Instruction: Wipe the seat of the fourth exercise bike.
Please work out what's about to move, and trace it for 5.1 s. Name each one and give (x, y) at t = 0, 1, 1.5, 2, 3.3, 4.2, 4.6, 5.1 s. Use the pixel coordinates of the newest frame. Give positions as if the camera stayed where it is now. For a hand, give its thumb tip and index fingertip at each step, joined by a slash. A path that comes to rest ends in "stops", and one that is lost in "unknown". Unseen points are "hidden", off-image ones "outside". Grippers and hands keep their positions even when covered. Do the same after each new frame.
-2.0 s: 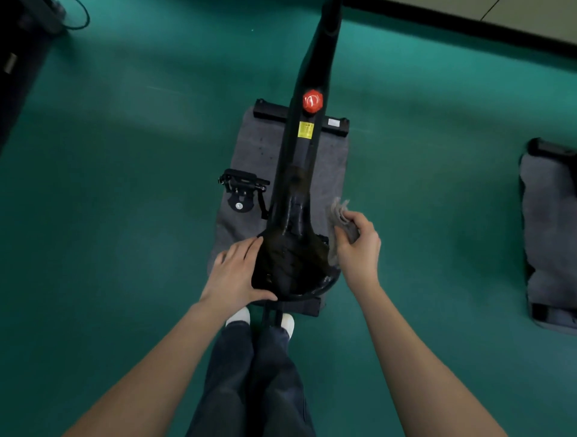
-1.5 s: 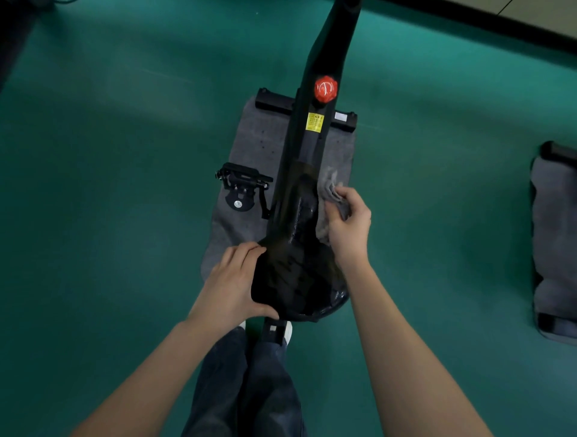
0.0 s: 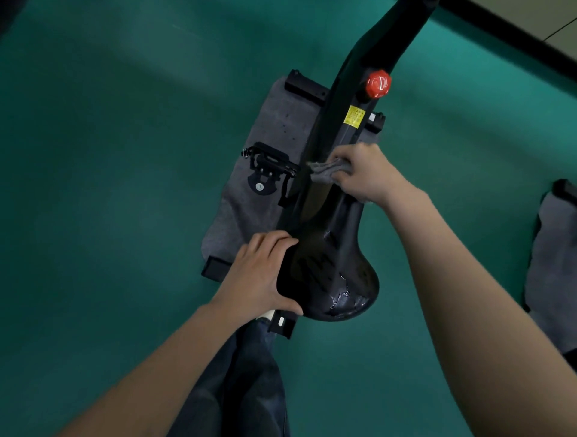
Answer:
gray towel: (329, 170) (332, 216) (321, 229) (275, 245) (259, 298) (324, 307) (377, 267) (399, 273)
left hand: (306, 314)/(294, 238) (297, 308)/(274, 242) (296, 308)/(270, 245) (292, 306)/(259, 259) (279, 324)/(250, 290) (295, 313)/(275, 254) (293, 311)/(277, 254) (297, 315)/(276, 254)
right hand: (340, 171)/(329, 168) (325, 218)/(328, 209) (315, 228)/(317, 219) (266, 245)/(263, 240) (265, 300)/(258, 292) (330, 316)/(327, 310) (376, 268)/(377, 260) (398, 276)/(399, 269)

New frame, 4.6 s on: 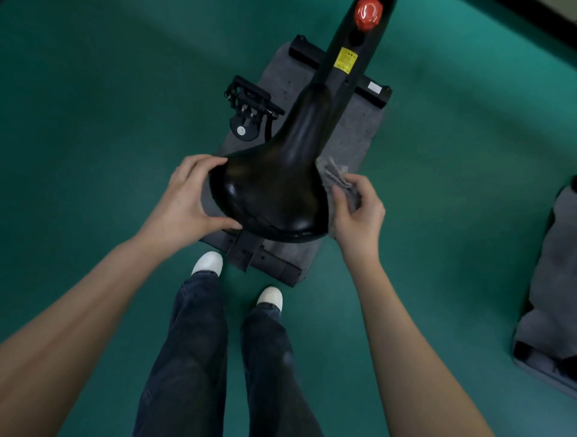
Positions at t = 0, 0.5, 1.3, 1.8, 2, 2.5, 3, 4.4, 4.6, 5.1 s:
gray towel: (337, 187) (361, 195) (323, 244) (254, 232) (231, 222) (202, 189) (178, 202) (204, 157) (221, 173) (316, 425)
left hand: (241, 227)/(228, 161) (242, 227)/(227, 161) (229, 221)/(225, 158) (207, 197)/(225, 158) (193, 176)/(222, 158) (189, 153)/(217, 149) (200, 161)/(221, 150) (189, 177)/(207, 146) (182, 171)/(202, 135) (161, 241)/(233, 116)
right hand: (336, 188)/(338, 180) (359, 198)/(361, 190) (320, 246)/(334, 241) (247, 237)/(260, 234) (220, 223)/(234, 224) (195, 182)/(206, 187) (181, 207)/(190, 201) (207, 161)/(216, 154) (226, 173)/(235, 165) (342, 401)/(362, 397)

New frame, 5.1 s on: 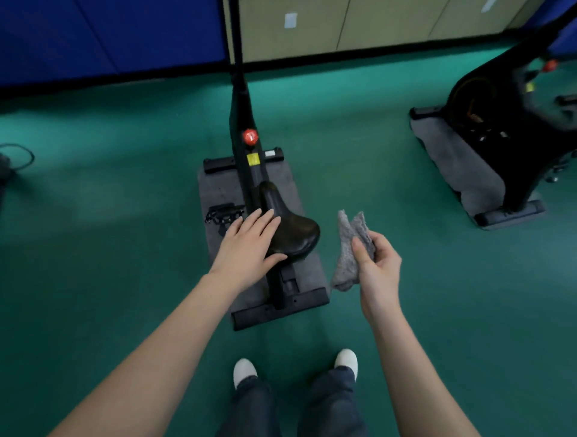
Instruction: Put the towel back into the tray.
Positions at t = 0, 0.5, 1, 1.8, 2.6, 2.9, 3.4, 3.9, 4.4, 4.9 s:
gray towel: (352, 248) outside outside (560, 47) outside outside outside outside outside outside
left hand: (287, 251)/(278, 211) (475, 235)/(457, 189) (490, 179)/(467, 144) (490, 51)/(469, 33) outside outside outside outside outside outside
right hand: (352, 240)/(352, 233) outside outside (561, 42)/(563, 36) outside outside outside outside outside outside

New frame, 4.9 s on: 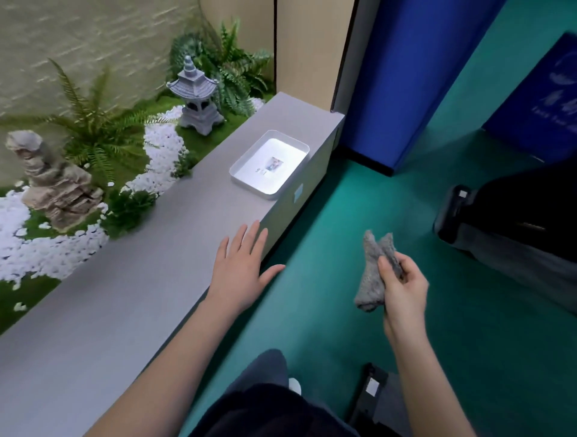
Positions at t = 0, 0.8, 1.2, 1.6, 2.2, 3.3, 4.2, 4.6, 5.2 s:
gray towel: (376, 269) (343, 114) (358, 74) (325, 66) (285, 65) (271, 67) (275, 74) stops
left hand: (281, 262)/(262, 227) (286, 127)/(267, 111) (306, 101)/(282, 92) (295, 91)/(267, 86) (270, 76)/(244, 77) (263, 69)/(268, 67) (260, 70)/(266, 79) (260, 69)/(267, 77) (262, 68)/(266, 74)
right hand: (380, 258)/(380, 254) (344, 106)/(342, 101) (356, 69)/(354, 64) (322, 59)/(319, 59) (279, 60)/(278, 57) (269, 57)/(266, 57) (272, 66)/(267, 65) (274, 69)/(272, 64) (278, 69)/(270, 70)

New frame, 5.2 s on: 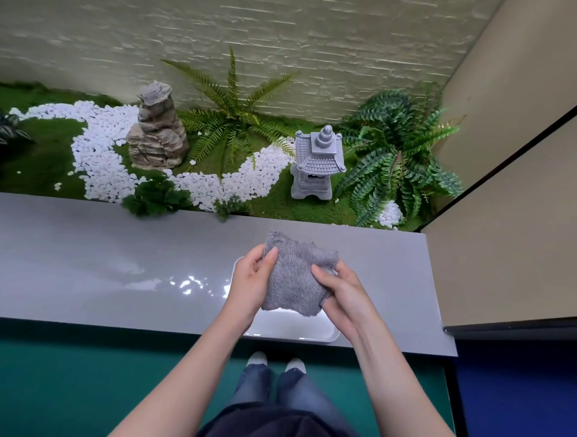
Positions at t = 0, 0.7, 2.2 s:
gray towel: (296, 275) (297, 287) (283, 297)
left hand: (278, 250)/(283, 259) (278, 268)/(282, 277) (251, 306)/(238, 286)
right hand: (307, 269)/(306, 256) (310, 276)/(313, 266) (295, 293)/(301, 286)

